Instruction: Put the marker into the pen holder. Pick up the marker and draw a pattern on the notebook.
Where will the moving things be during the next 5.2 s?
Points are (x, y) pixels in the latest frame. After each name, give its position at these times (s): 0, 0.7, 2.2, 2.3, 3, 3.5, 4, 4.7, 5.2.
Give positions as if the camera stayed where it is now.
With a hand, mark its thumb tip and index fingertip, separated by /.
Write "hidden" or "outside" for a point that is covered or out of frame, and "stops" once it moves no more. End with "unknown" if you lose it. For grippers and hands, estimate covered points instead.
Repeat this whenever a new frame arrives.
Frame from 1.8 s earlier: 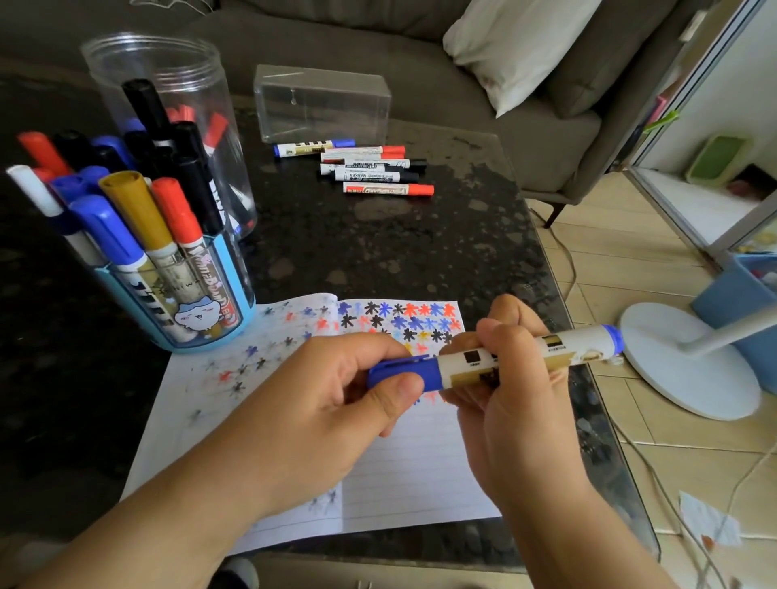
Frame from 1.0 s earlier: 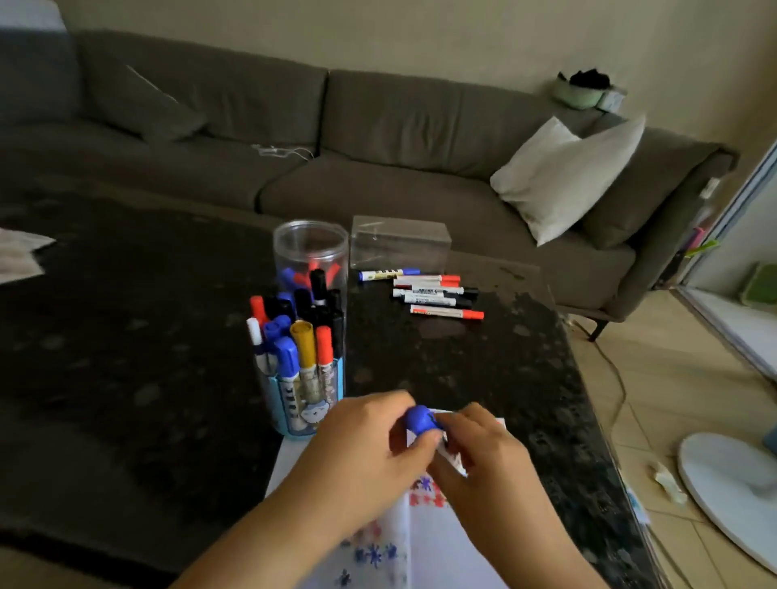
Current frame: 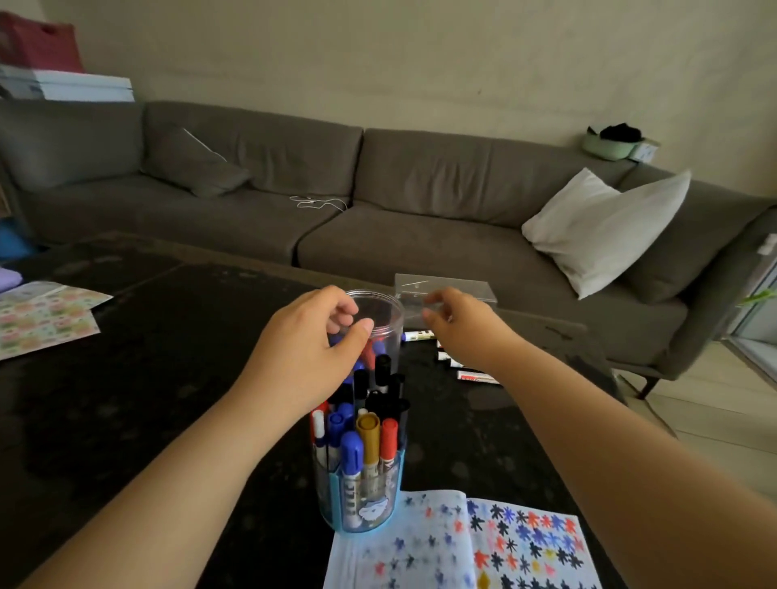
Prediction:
blue-capped marker with gold label: (403, 323) (385, 372) stops
red-capped marker: (481, 378) (481, 378) outside outside outside outside outside outside outside
left hand: (369, 318)/(364, 308) (522, 417)/(516, 399) (598, 583)/outside (591, 575)/outside (530, 557)/(524, 554) outside outside stops
right hand: (422, 311)/(423, 299) (549, 418)/(551, 391) outside outside outside outside outside outside outside

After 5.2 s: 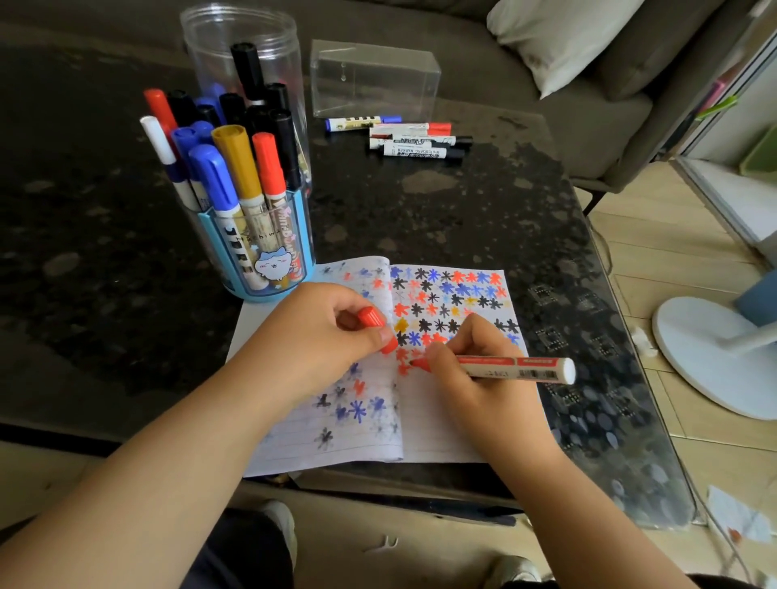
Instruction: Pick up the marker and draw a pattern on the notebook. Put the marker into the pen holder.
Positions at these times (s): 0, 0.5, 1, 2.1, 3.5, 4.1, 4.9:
red-capped marker: (495, 367) (589, 333) (626, 333) (368, 20) (279, 119) (279, 119) hidden
black-capped white marker: (421, 152) (421, 152) (421, 152) (421, 152) (421, 152) (430, 175) (512, 360)
left hand: (397, 330)/(392, 327) (446, 313)/(450, 301) (548, 348)/(547, 385) (208, 74)/(206, 66) (452, 175)/(449, 162) (433, 176)/(430, 164) (494, 258)/(510, 276)
right hand: (428, 344)/(457, 371) (543, 292)/(553, 330) (587, 304)/(617, 352) (358, 16)/(361, 13) (469, 181)/(476, 150) (444, 179)/(447, 174) (490, 285)/(488, 333)

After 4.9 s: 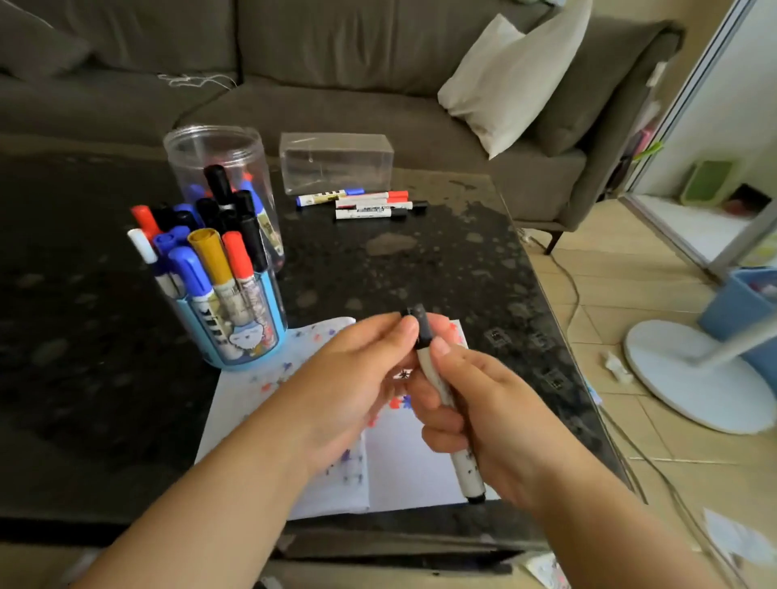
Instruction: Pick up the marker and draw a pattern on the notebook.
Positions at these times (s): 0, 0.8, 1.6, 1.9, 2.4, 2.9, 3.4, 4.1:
black-capped white marker: (447, 407) (434, 420) (455, 412) (441, 419) (443, 423) (457, 392) (489, 362) (547, 376)
left hand: (424, 321)/(446, 332) (363, 303)/(374, 313) (372, 390)/(364, 375) (376, 393)/(364, 379) (375, 389)/(367, 377) (357, 375)/(363, 355) (374, 375)/(388, 348) (473, 396)/(479, 422)
right hand: (425, 343)/(418, 387) (415, 386)/(398, 399) (397, 386)/(397, 420) (390, 401)/(415, 423) (391, 402)/(421, 424) (401, 371)/(416, 386) (460, 345)/(470, 373) (494, 359)/(528, 398)

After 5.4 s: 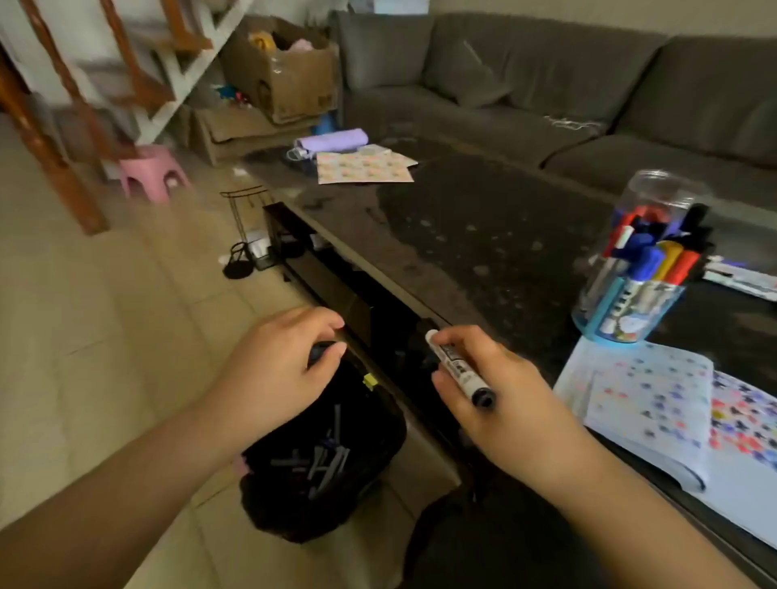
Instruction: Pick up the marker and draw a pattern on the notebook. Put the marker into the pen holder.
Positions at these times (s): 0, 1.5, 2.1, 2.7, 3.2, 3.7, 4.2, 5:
black-capped white marker: (739, 289) (739, 289) (733, 302) outside outside outside outside outside
left hand: (345, 345)/(344, 330) (759, 334)/(760, 321) (750, 331)/(754, 320) outside outside outside (771, 399)/(762, 395) (744, 424)/(744, 419)
right hand: (430, 369)/(426, 331) outside (756, 304)/(759, 294) outside outside outside outside (768, 442)/outside

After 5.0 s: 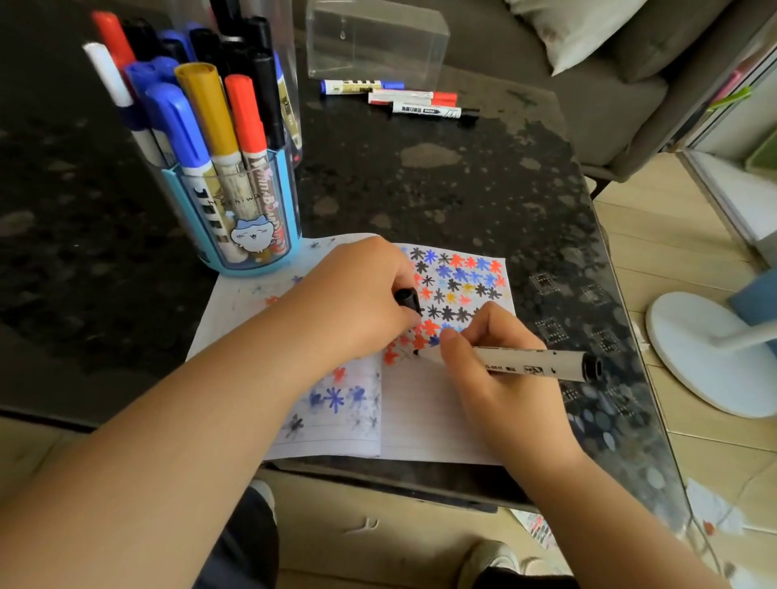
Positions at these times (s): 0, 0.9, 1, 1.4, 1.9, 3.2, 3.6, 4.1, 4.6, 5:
black-capped white marker: (510, 361) (513, 362) (506, 363) (585, 330) (629, 300) (414, 227) (364, 10) outside (249, 20) (249, 20)
left hand: (425, 313)/(425, 304) (425, 312)/(422, 302) (424, 310)/(423, 300) (427, 301)/(438, 284) (473, 286)/(485, 267) (394, 192)/(348, 231) (196, 29)/(202, 43) outside/(200, 13) outside (464, 117)/(457, 94)
right hand: (445, 333)/(472, 365) (447, 338)/(476, 369) (438, 333)/(468, 368) (506, 283)/(515, 323) (567, 263)/(580, 301) (392, 262)/(379, 190) outside/(338, 6) outside outside/(369, 0) (509, 137)/(509, 128)

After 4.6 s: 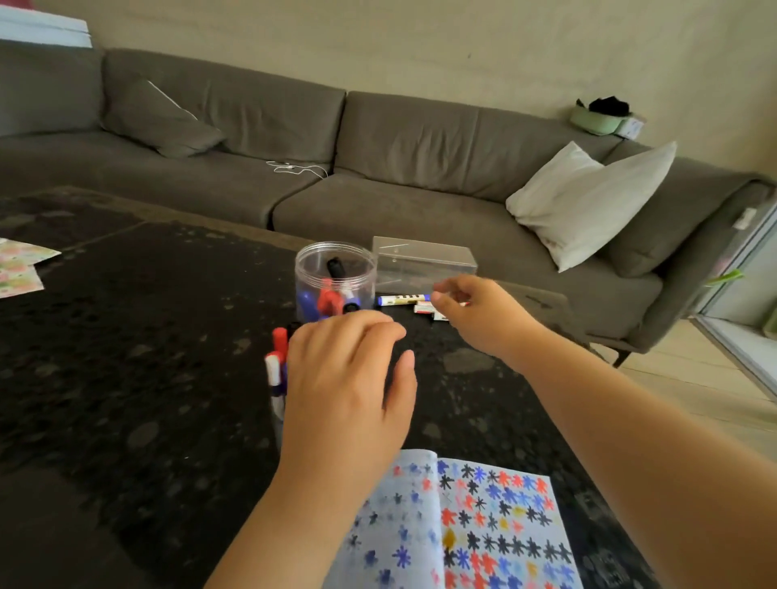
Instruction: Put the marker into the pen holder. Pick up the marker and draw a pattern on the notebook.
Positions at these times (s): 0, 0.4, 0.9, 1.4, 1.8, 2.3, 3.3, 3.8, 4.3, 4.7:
black-capped white marker: (442, 317) (442, 317) (442, 317) (493, 343) (564, 469) outside outside outside outside outside
left hand: (410, 350)/(403, 336) (503, 369)/(495, 347) (464, 365)/(458, 343) (488, 368)/(485, 351) (542, 417)/(550, 415) (561, 545)/(604, 569) (555, 553)/(572, 572) (509, 515)/(513, 531) (486, 579)/(486, 558) outside/(489, 563)
right hand: (430, 291)/(428, 286) (537, 366)/(535, 353) (491, 323)/(495, 305) (504, 345)/(509, 340) (565, 421)/(544, 426) (575, 572)/outside (565, 576)/outside outside outside outside

